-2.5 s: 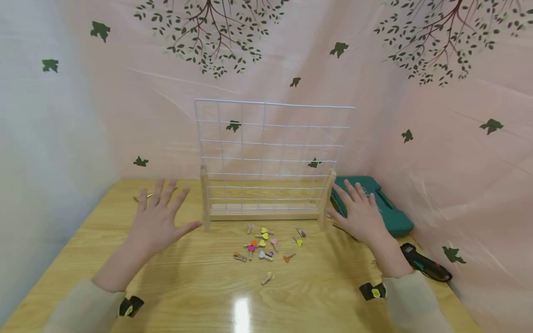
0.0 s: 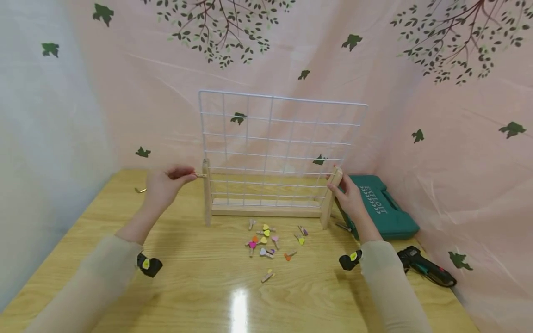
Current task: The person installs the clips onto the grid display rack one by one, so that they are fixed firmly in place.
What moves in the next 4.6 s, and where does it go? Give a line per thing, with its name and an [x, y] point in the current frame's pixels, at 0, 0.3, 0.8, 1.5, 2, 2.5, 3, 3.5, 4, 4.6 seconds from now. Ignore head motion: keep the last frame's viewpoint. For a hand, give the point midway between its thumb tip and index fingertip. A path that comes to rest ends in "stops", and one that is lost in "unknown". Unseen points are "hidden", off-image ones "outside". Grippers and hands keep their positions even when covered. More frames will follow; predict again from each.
orange heart clip: [200, 175] [193, 158] [201, 155] stops
pale blue heart clip: [252, 224] [252, 224] [252, 224] [252, 224] [252, 224] [252, 225] [240, 223] [219, 187] [193, 143] [198, 140]
left hand: [197, 174] [189, 156] [196, 152] [208, 168] [246, 220] [257, 228] [246, 225] [219, 185] [187, 142] [193, 139]

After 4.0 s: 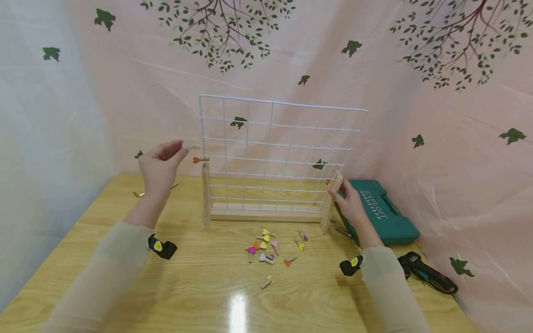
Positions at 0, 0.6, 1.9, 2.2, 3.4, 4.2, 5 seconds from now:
orange heart clip: [254, 245] [254, 245] [254, 245] [251, 244] hidden [197, 127] [195, 127]
left hand: [186, 145] [193, 142] [256, 241] [254, 245] [205, 163] [192, 124] [217, 182]

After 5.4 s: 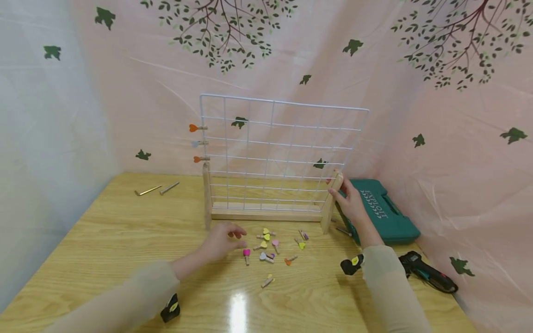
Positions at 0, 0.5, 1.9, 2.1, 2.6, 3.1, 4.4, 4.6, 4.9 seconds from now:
magenta heart clip: [247, 255] [246, 256] [192, 106] stops
yellow heart clip: [262, 245] [262, 245] [262, 245] [262, 245] [262, 245] [262, 245] [250, 232] [242, 202] [226, 144]
left hand: [247, 239] [249, 253] [187, 102] [190, 102] [200, 126] [251, 213] [255, 233] [248, 206] [229, 138]

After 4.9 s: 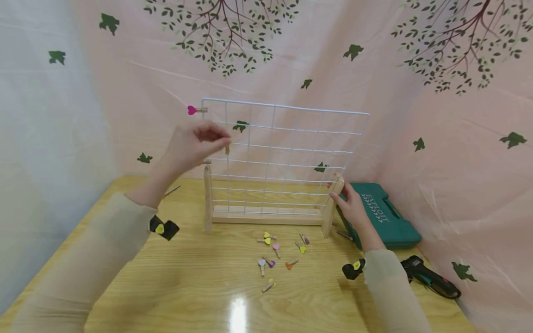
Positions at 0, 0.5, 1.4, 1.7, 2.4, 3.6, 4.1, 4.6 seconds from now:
yellow heart clip: [227, 147] [216, 89] [217, 94] stops
pale blue heart clip: [261, 265] [261, 265] [261, 265] [261, 265] [263, 267] [236, 109] [239, 94] [241, 98]
left hand: [231, 141] [216, 78] [243, 135] [265, 210] [265, 265] [239, 100] [241, 84] [243, 85]

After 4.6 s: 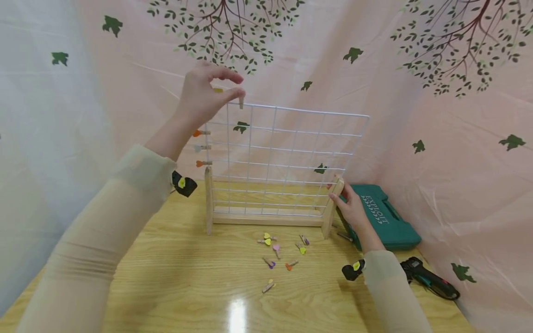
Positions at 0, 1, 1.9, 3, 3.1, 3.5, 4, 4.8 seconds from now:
purple heart clip: [271, 264] [270, 262] [270, 217] [263, 95] [263, 95] [265, 101] stops
left hand: [244, 87] [274, 256] [273, 217] [264, 85] [264, 85] [270, 90] [273, 140] [269, 239]

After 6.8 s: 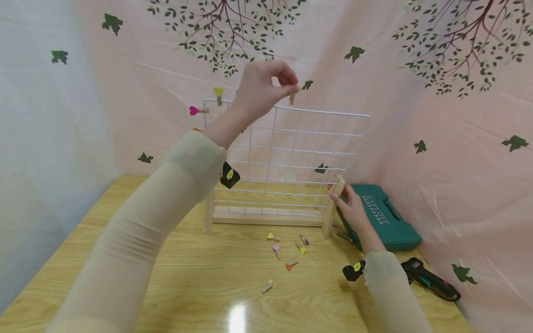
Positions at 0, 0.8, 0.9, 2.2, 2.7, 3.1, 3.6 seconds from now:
left hand: [298, 87] [294, 93] [285, 90] [213, 181] stops
right hand: [334, 185] [333, 184] [333, 184] [334, 184] [334, 185] [332, 192] [275, 255]

